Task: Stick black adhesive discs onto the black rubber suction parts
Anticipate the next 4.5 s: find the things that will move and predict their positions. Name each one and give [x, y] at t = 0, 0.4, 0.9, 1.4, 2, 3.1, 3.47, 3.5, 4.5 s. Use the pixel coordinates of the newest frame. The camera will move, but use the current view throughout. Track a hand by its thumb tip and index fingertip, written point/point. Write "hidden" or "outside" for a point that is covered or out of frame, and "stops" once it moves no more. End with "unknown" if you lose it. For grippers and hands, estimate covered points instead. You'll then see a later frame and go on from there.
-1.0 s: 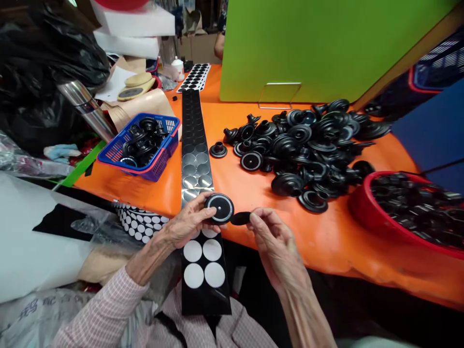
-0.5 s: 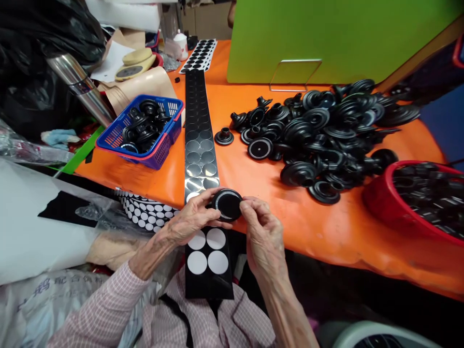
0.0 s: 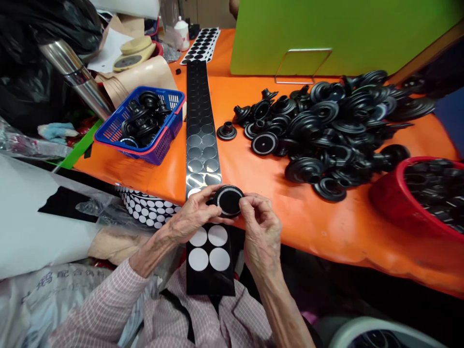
black rubber suction part: [228, 201] [225, 201] [217, 199] [139, 111] hidden hidden hidden hidden hidden
black adhesive disc: [230, 201] [226, 201] [217, 199] [138, 110] hidden hidden hidden hidden hidden
black rubber suction part: [264, 144] [264, 144] [264, 144] [264, 144] [264, 144] [264, 144] [269, 147] [268, 147] [242, 195]
black adhesive disc: hidden hidden hidden hidden hidden [279, 180] [272, 207] [271, 207] [243, 196]
long black strip of adhesive discs: [203, 164] [203, 164] [203, 164] [203, 164] [205, 175] [203, 154] stops
left hand: [229, 209]/[232, 189] [227, 200]/[226, 190] [219, 198]/[218, 189] [134, 97]/[129, 93] [211, 196]/[206, 191] [266, 140]/[259, 139] [268, 149]/[263, 144] [268, 148]/[262, 144] [247, 205]/[250, 182]
right hand: [242, 199]/[240, 204] [239, 201]/[237, 203] [231, 199]/[237, 197] [155, 87]/[157, 105] [215, 200]/[217, 189] [301, 177]/[289, 186] [293, 207]/[282, 206] [291, 208]/[281, 206] [262, 194]/[255, 200]

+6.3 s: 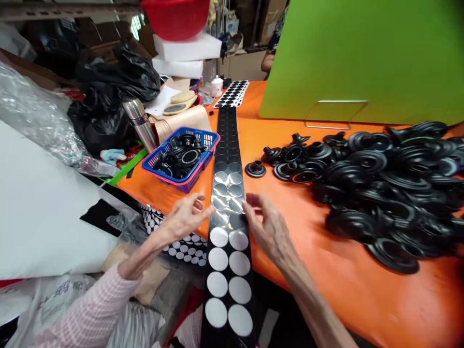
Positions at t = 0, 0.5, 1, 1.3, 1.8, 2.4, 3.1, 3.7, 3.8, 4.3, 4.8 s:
black rubber suction part: [255, 169] [255, 169] [255, 169] [255, 169] [258, 164] [276, 196] [277, 236] [271, 236] [270, 236] [264, 241] [250, 244]
black adhesive disc: hidden hidden [263, 219] [286, 236] [393, 284] [316, 257] [288, 242] [278, 240] [276, 240] [268, 244] [250, 246]
long black strip of adhesive discs: [228, 193] [234, 198] [225, 192] [222, 186] stops
left hand: [214, 204]/[206, 196] [236, 228]/[227, 223] [235, 218]/[221, 216] [293, 235]/[283, 232] [276, 172]/[273, 159] [290, 182]/[285, 192] [285, 243]/[286, 225] [281, 250]/[286, 230] [278, 249]/[285, 230] [270, 245]/[273, 231] [254, 246]/[255, 231]
right hand: [241, 199]/[241, 197] [235, 226]/[233, 217] [274, 229]/[258, 228] [295, 240]/[287, 233] [432, 301]/[403, 290] [344, 269]/[341, 256] [314, 244]/[302, 246] [296, 241]/[288, 244] [294, 241]/[287, 245] [287, 248]/[284, 252] [264, 242]/[267, 242]

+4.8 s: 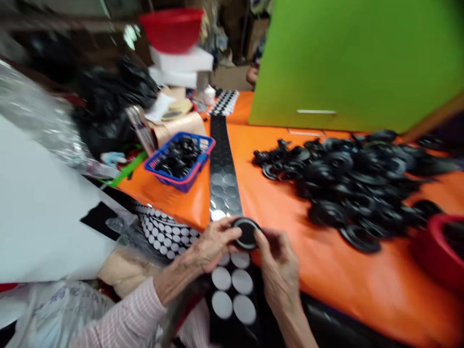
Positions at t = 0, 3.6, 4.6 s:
blue basket of suction parts: [181, 159] [234, 100] hidden
left hand: [248, 229]/[248, 220] [239, 79]/[235, 91] unknown
right hand: [256, 228]/[259, 229] [283, 137]/[283, 131] [282, 135]/[283, 129]

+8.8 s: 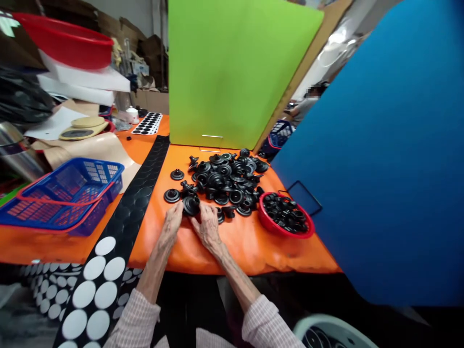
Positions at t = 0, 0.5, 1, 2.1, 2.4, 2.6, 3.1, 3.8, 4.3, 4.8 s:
black rubber suction part: [190, 205] [194, 222] [187, 222] [186, 226] [189, 224] [179, 224] [180, 220] [177, 240] [180, 233] [181, 220]
black rubber suction part: [194, 208] [202, 225] [194, 225] [193, 227] [197, 226] [186, 226] [187, 222] [183, 243] [193, 212] [200, 210]
left hand: [186, 201]/[186, 201] [191, 221]/[195, 218] [180, 222]/[187, 221] [181, 225]/[188, 222] [180, 225]/[186, 222] [179, 222]/[181, 219] [173, 220]/[178, 219] [176, 221]/[186, 225] [172, 219]/[185, 225] [164, 238]/[153, 227]
right hand: [194, 216]/[196, 206] [191, 229]/[197, 217] [181, 228]/[191, 221] [180, 225]/[192, 221] [180, 223]/[191, 220] [172, 232]/[184, 214] [175, 217]/[188, 217] [168, 251]/[174, 223] [184, 215]/[197, 209] [202, 219]/[204, 207]

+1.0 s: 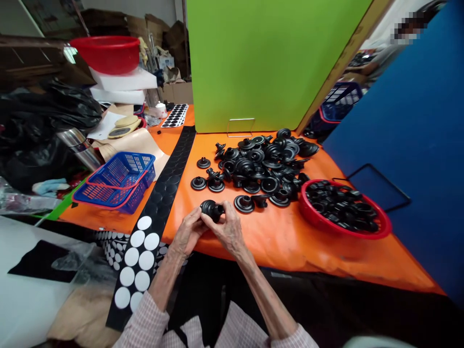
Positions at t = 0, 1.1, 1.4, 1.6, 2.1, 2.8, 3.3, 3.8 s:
black rubber suction part: [208, 209] [207, 212] [210, 211] [200, 210] [201, 207] [198, 225] [200, 219] [201, 206]
black rubber suction part: [215, 212] [214, 214] [217, 212] [207, 212] [207, 208] [203, 228] [213, 199] [220, 197]
left hand: [201, 209]/[208, 208] [201, 211]/[209, 208] [200, 211]/[207, 208] [199, 208]/[202, 206] [194, 206]/[199, 205] [198, 208]/[207, 212] [192, 205]/[206, 211] [185, 222]/[176, 212]
right hand: [202, 215]/[212, 209] [201, 211]/[214, 208] [201, 209]/[213, 208] [193, 217]/[205, 201] [196, 204]/[210, 204] [190, 234]/[195, 208] [205, 202]/[218, 196] [224, 206]/[226, 194]

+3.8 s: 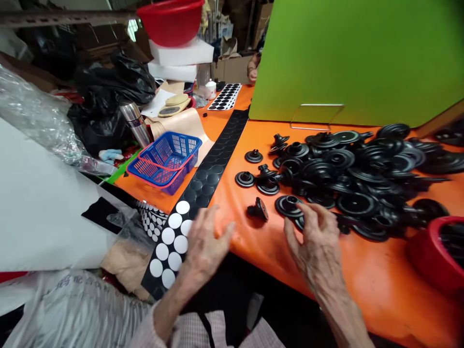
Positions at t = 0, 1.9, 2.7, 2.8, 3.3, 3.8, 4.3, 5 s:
black adhesive disc: hidden [205, 233] [245, 246] [250, 244] [273, 235] [298, 240] [262, 245] [243, 242]
black rubber suction part: hidden hidden hidden hidden hidden [249, 190] [230, 216] [236, 238]
left hand: [234, 222]/[223, 207] [211, 231]/[205, 237] unknown
right hand: [287, 217]/[292, 202] [212, 239]/[211, 231] [250, 240]/[250, 242] unknown

